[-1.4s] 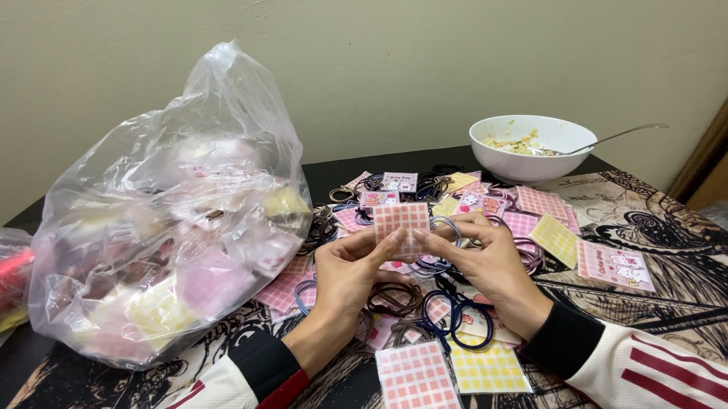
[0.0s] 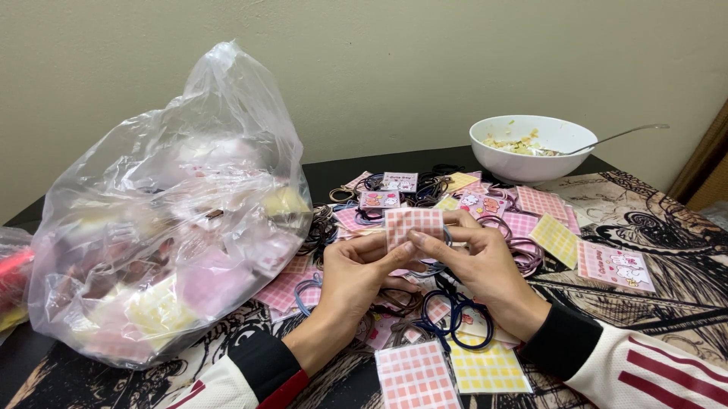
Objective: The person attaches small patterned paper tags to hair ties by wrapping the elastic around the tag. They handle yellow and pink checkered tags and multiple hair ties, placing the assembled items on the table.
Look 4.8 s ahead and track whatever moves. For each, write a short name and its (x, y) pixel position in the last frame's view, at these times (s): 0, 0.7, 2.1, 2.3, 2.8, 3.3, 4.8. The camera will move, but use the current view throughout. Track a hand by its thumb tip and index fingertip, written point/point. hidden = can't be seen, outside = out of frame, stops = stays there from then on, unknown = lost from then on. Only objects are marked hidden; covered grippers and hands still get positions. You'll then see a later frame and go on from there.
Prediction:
pink checkered paper tag: (414, 229) (420, 229) (419, 241) (418, 240) (419, 242) (432, 255) (423, 252)
light blue hair tie: (441, 248) hidden (422, 273) (425, 272) (425, 273) hidden hidden
left hand: (418, 243)/(413, 235) (407, 226)/(419, 233) (403, 231)/(393, 225) (402, 227)/(397, 225) (404, 233)/(395, 226) (437, 278)/(421, 234) (422, 247)/(408, 219)
right hand: (409, 240)/(407, 234) (419, 233)/(410, 245) (408, 252)/(401, 246) (416, 241)/(407, 231) (412, 250)/(405, 230) (437, 226)/(444, 188) (435, 219)/(432, 221)

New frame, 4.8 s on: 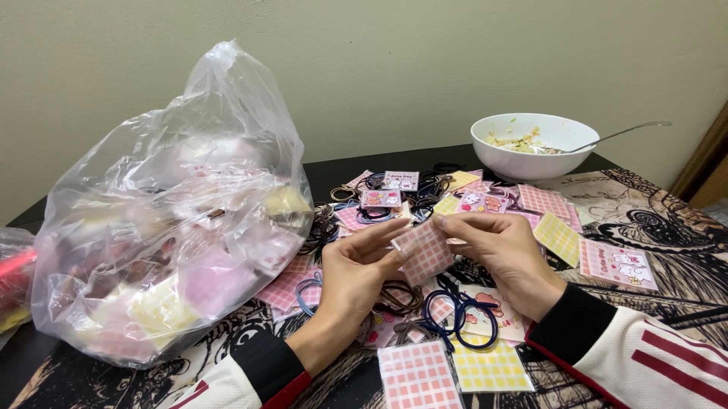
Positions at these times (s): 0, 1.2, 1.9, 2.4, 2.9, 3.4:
pink checkered paper tag: (423, 251) (430, 236) (423, 237) (421, 238) (417, 239) (409, 244)
left hand: (422, 245)/(408, 217) (409, 229)/(398, 228) (399, 228)/(390, 226) (394, 228)/(391, 225) (389, 228)/(388, 223) (396, 228)/(396, 220)
right hand: (435, 217)/(433, 220) (447, 206)/(446, 203) (441, 215)/(440, 209) (446, 220)/(444, 208) (441, 226)/(434, 220) (433, 233)/(424, 231)

